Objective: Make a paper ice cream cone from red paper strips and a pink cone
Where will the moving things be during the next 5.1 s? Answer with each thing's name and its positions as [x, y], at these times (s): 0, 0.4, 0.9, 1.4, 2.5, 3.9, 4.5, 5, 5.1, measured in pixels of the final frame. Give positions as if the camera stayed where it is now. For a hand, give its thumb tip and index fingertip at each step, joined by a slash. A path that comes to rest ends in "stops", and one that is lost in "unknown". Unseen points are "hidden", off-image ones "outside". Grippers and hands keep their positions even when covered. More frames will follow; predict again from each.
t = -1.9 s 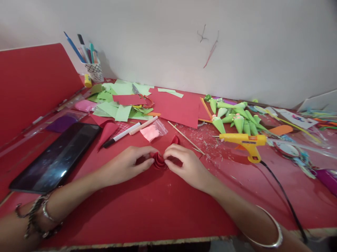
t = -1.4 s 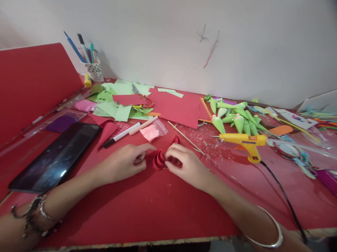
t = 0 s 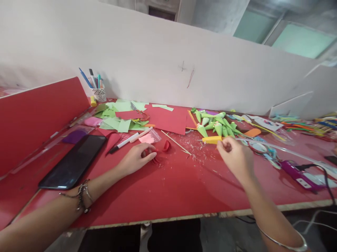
yellow hot glue gun: [219, 140] [222, 140] [206, 134] [196, 126] [194, 133] [189, 144] stops
left hand: [155, 153]/[155, 151] [152, 152]/[154, 152] [153, 153]/[155, 153] [150, 156]/[154, 155] [147, 155]/[144, 160] stops
right hand: [218, 144]/[223, 149] [221, 147]/[227, 143] [204, 141]/[207, 142] [192, 134]/[194, 137] [184, 143]/[189, 146] [187, 150]/[193, 155] stops

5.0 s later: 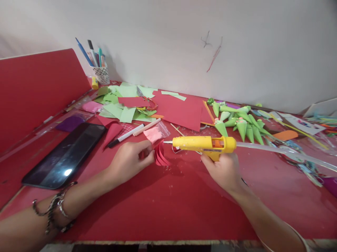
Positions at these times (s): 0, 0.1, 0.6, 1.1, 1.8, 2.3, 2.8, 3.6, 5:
yellow hot glue gun: [207, 146] [206, 146] [205, 146] [203, 148] [205, 146] [204, 146] [202, 146] [199, 147] [208, 149]
larger bunch of curled red paper strips: [160, 156] [160, 156] [159, 154] [158, 152] [160, 154] [159, 152] [158, 151] stops
left hand: [150, 153]/[147, 159] [150, 153]/[146, 159] [148, 152]/[145, 158] [149, 150]/[146, 157] [148, 153]/[146, 158] [148, 151]/[145, 157] [147, 149]/[144, 157] [146, 147]/[145, 154] [146, 146]/[144, 153]
right hand: [206, 154]/[213, 162] [205, 154]/[213, 163] [205, 154]/[213, 163] [200, 153]/[207, 163] [198, 152]/[202, 160] [201, 153]/[206, 163] stops

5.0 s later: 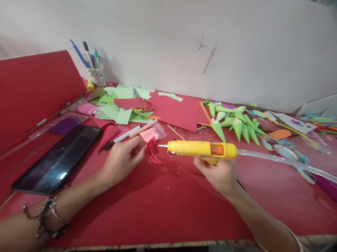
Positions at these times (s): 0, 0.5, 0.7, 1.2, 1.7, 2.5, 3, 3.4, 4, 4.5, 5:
yellow hot glue gun: [204, 150] [201, 151] [199, 150] [210, 132] [206, 133] stops
larger bunch of curled red paper strips: [152, 152] [152, 152] [151, 151] [151, 149] [152, 150] [151, 148] [152, 152] [156, 161] stops
smaller bunch of curled red paper strips: hidden hidden hidden [173, 147] [173, 147] [173, 147] [172, 151] [167, 159] [166, 164] [166, 169] [168, 170]
left hand: [142, 148]/[140, 155] [142, 148]/[141, 154] [141, 147]/[141, 153] [141, 145]/[140, 152] [141, 147]/[140, 153] [141, 145]/[140, 149] [144, 148]/[143, 151] [148, 155]/[145, 159] [148, 160]/[144, 163] stops
right hand: [198, 154]/[202, 162] [200, 156]/[200, 163] [199, 156]/[200, 163] [202, 141]/[206, 141] [206, 142]/[208, 141] [183, 152]/[190, 143] [174, 151]/[172, 145] [174, 160]/[172, 155] [171, 165]/[172, 161] [172, 164]/[171, 166] [175, 161]/[166, 157]

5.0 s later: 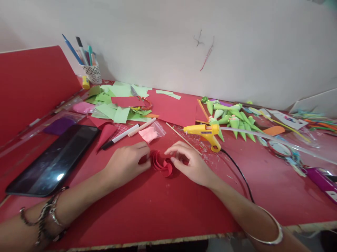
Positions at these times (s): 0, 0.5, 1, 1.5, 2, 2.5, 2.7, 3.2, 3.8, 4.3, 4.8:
smaller bunch of curled red paper strips: [168, 168] [167, 167] [166, 171] [167, 167] [166, 167] [168, 168] [169, 168] [168, 167] [170, 163] [176, 152] [168, 165]
left hand: [147, 159]/[142, 163] [147, 160]/[144, 164] [147, 160]/[143, 164] [148, 161]/[144, 165] [150, 162]/[146, 165] [149, 159]/[149, 159] [146, 155]/[149, 155] [149, 157]/[150, 157] [151, 157]/[153, 158] [151, 157]/[153, 160] [149, 155]/[150, 155]
right hand: [174, 159]/[165, 155] [171, 156]/[164, 157] [171, 162]/[166, 163] [173, 161]/[173, 162] [172, 162]/[172, 164] [173, 160]/[172, 162] [175, 158]/[171, 159] [174, 158]/[174, 160] [177, 155]/[175, 155] [184, 153]/[180, 156] [175, 159]/[176, 158]

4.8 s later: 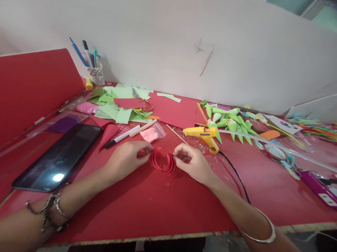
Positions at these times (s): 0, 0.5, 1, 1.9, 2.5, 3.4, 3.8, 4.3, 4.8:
larger bunch of curled red paper strips: [156, 160] [159, 166] [158, 166] [159, 167] [159, 168] stops
smaller bunch of curled red paper strips: [168, 165] [165, 169] [164, 169] [165, 169] stops
left hand: [150, 154]/[151, 155] [152, 157]/[150, 159] [152, 158]/[151, 160] [154, 161]/[156, 160] [153, 159]/[155, 160] [153, 164]/[154, 166] stops
right hand: [174, 159]/[176, 158] [169, 164]/[169, 164] [169, 164]/[170, 165] [170, 163]/[171, 165] [169, 164]/[168, 165] [172, 164]/[173, 165] stops

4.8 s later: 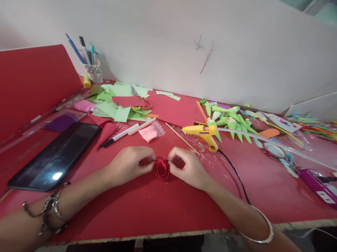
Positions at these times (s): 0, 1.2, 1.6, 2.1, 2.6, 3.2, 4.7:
smaller bunch of curled red paper strips: [166, 169] [163, 168] [163, 169] [163, 170] [166, 163] [165, 160] [165, 163]
left hand: [152, 162]/[150, 165] [152, 162]/[148, 164] [152, 162]/[147, 165] [153, 163]/[148, 165] [152, 159]/[149, 162] [151, 157]/[151, 158] [157, 163]/[160, 162]
right hand: [170, 164]/[172, 165] [169, 165]/[170, 168] [168, 166]/[170, 168] [167, 166]/[170, 168] [167, 167]/[167, 158] [168, 164]/[169, 159] [171, 161]/[164, 156]

